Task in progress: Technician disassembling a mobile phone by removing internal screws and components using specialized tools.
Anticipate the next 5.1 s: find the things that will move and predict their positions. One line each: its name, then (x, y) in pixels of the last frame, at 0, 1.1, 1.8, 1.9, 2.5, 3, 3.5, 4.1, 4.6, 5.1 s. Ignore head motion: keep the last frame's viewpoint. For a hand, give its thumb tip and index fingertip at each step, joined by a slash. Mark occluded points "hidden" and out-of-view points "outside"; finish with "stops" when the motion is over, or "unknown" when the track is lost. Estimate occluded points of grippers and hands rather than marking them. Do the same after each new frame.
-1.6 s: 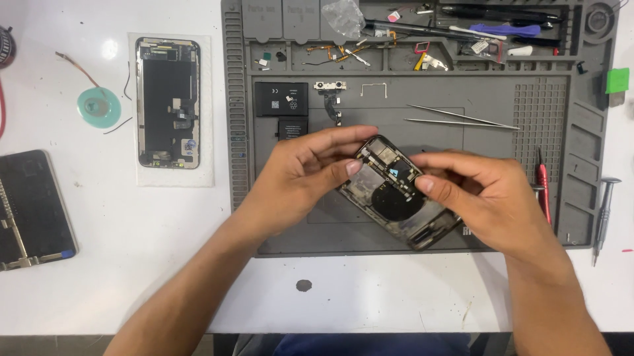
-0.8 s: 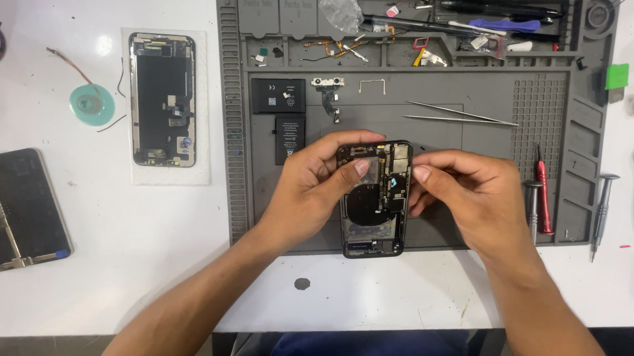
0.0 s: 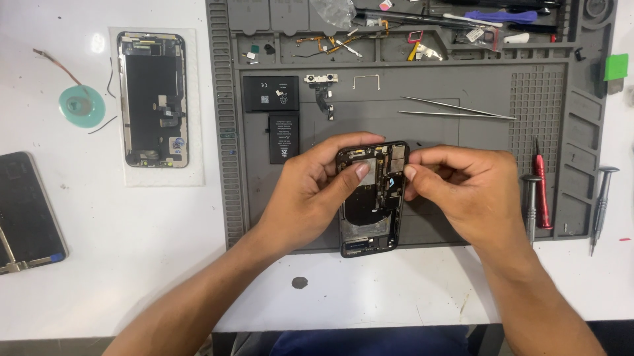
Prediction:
open phone chassis: (372, 200) (373, 201) (359, 195) (360, 194) (367, 199) stops
metal tweezers: (459, 112) (459, 112) (459, 112) (459, 112) (459, 112) (464, 114) (501, 141) (483, 146) (478, 140) (465, 139)
left hand: (367, 169)/(382, 140) (370, 172)/(382, 144) (346, 162)/(354, 134) (348, 162)/(352, 129) (372, 161)/(364, 134) (373, 158)/(369, 136) stops
right hand: (408, 168)/(406, 163) (406, 170)/(403, 168) (590, 143)/(586, 141) (543, 166)/(550, 167) (539, 137)/(542, 132) (466, 120)/(476, 112) (487, 148)/(509, 136) (440, 153)/(456, 137) (431, 144)/(444, 144) (414, 145)/(430, 140)

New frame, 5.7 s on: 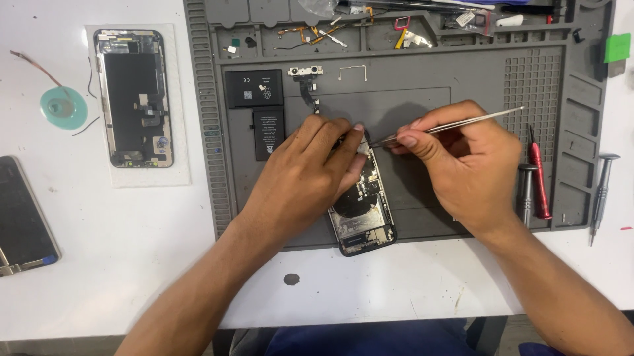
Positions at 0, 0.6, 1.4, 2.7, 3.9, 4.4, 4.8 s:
metal tweezers: (448, 127) (450, 123) (446, 116) (451, 130) (452, 115) (448, 113) (456, 115)
right hand: (401, 132)/(413, 129) (406, 129)/(418, 128) (413, 118)/(419, 120) (395, 131)/(413, 130) (405, 119)/(418, 121) (412, 114)/(421, 119) (408, 119)/(423, 121)

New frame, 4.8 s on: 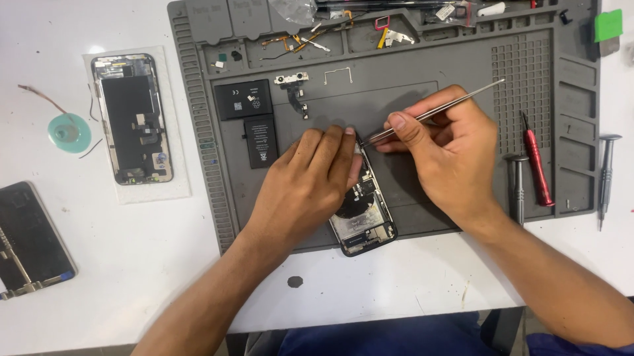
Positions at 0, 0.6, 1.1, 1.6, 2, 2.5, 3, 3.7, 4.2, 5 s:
metal tweezers: (433, 112) (432, 119) (434, 112) (436, 114) (441, 113) (442, 118) (448, 122) (448, 111) (428, 125) (402, 139)
right hand: (391, 119)/(407, 119) (381, 126)/(400, 126) (395, 117)/(407, 120) (395, 118)/(407, 121) (396, 116)/(407, 119) (383, 123)/(401, 125) (383, 127)/(402, 129) (395, 116)/(405, 117) (408, 133)/(420, 106) (364, 148)/(369, 177)

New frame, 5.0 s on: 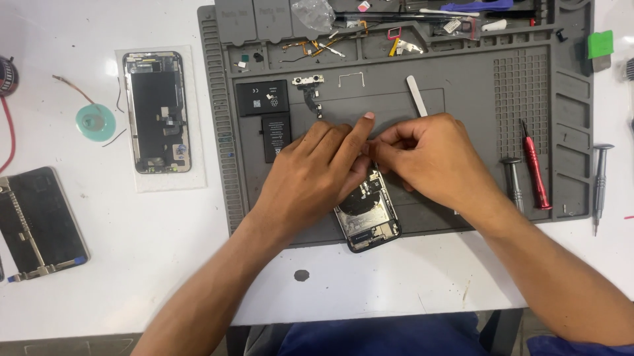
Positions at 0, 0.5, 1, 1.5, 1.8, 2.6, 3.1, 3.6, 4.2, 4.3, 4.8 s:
open phone chassis: (361, 193) (361, 193) (361, 193) (361, 193) (361, 193) (361, 193) (361, 193) (361, 193) (359, 193) (364, 196) (377, 185)
dual-lens rear camera module: hidden (365, 150) (371, 150) (369, 145) (352, 144) (385, 101) (382, 70) stops
left hand: (362, 147)/(368, 118) (366, 158)/(364, 118) (376, 154)/(368, 138) (372, 152)/(364, 135) (333, 146)/(373, 149) (319, 150)/(329, 109) (342, 166)/(325, 164) (331, 158)/(339, 133) (326, 154)/(336, 129) (340, 161)/(335, 129) (341, 227)/(350, 139)
right hand: (376, 146)/(380, 172) (380, 148)/(378, 162) (382, 155)/(382, 142) (379, 154)/(376, 143) (381, 169)/(393, 128) (396, 112)/(398, 89) (392, 74)/(389, 53) (406, 91)/(401, 61) (354, 242)/(389, 163) (369, 248)/(382, 164) (408, 224)/(392, 150)

